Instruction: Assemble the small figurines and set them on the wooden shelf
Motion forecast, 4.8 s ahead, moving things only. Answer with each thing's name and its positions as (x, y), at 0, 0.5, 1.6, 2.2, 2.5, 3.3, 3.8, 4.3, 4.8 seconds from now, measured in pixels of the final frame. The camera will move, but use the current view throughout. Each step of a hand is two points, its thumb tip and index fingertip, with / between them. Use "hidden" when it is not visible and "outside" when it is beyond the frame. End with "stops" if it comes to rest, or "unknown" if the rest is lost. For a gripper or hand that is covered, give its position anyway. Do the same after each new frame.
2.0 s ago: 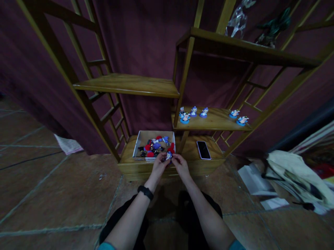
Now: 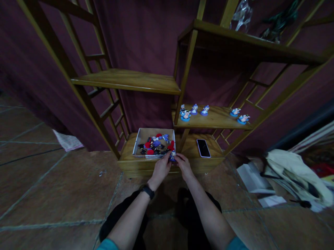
left hand: (170, 163)/(172, 152) (172, 161)/(171, 152) (173, 161)/(172, 158) (173, 163)/(172, 151) (174, 162)/(172, 152) (172, 157)/(171, 152) (169, 158)/(168, 153) stops

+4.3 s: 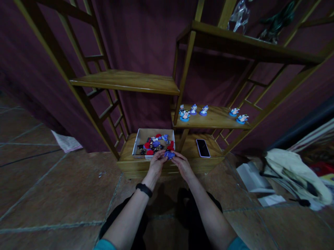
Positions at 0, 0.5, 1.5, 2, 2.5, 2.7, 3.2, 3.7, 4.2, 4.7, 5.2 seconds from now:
purple and white figurine with round base: (170, 155) (169, 155) (172, 154) (174, 155) (174, 157) stops
left hand: (168, 157)/(165, 152) (167, 157)/(166, 151) (172, 157)/(173, 154) (174, 160)/(173, 155) (174, 163)/(174, 155) (173, 164)/(174, 156) (170, 165)/(173, 160) stops

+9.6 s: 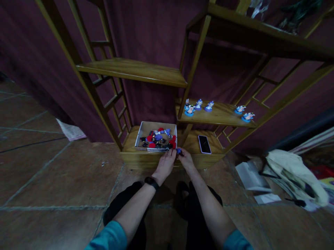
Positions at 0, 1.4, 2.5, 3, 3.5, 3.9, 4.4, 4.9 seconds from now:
left hand: (170, 160)/(177, 153) (170, 159)/(177, 153) (178, 157)/(180, 153) (178, 156)/(180, 154) (176, 155)/(177, 153) (177, 155)/(177, 153) (178, 157)/(176, 152) (174, 158)/(177, 150)

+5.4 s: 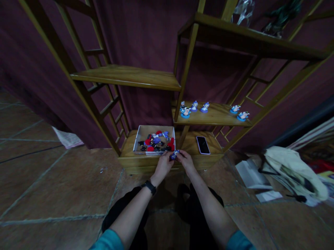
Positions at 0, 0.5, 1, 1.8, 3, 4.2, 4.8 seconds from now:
purple and white figurine with round base: (174, 155) (175, 155) (176, 154) (175, 154) (208, 117) (197, 112) (197, 113)
left hand: (172, 161)/(176, 154) (172, 162)/(176, 155) (171, 163)/(175, 157) (174, 160)/(174, 155) (178, 158)/(178, 153) (176, 158)/(176, 155) (172, 157)/(174, 155)
right hand: (177, 153)/(176, 151) (177, 154)/(176, 152) (177, 154)/(175, 152) (177, 154)/(176, 150) (209, 118)/(212, 113) (194, 117)/(195, 109) (195, 116)/(198, 107)

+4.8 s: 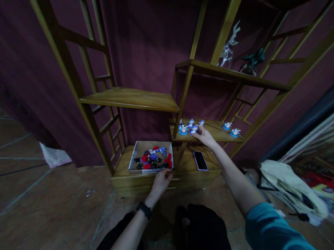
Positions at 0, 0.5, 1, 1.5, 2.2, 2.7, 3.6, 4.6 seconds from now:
small purple and white figurine body: (162, 150) (162, 150) (156, 155) (149, 160) (139, 164) (141, 165) (150, 166) (153, 162)
round purple figurine base: (153, 157) (153, 157) (153, 157) hidden hidden (154, 157) (162, 167) (159, 165)
left hand: (171, 176)/(173, 173) (148, 164)/(147, 162) (142, 164)/(140, 161) (144, 163)/(143, 161) (134, 162)/(140, 160) (138, 161)/(141, 160) (154, 166)/(152, 165) (157, 164)/(154, 162)
right hand: (193, 134)/(195, 125) (167, 160)/(162, 157) (158, 152)/(155, 151) (150, 162)/(148, 160) (152, 159)/(149, 157) (155, 159)/(154, 157) (163, 168)/(164, 165) (161, 167)/(161, 161)

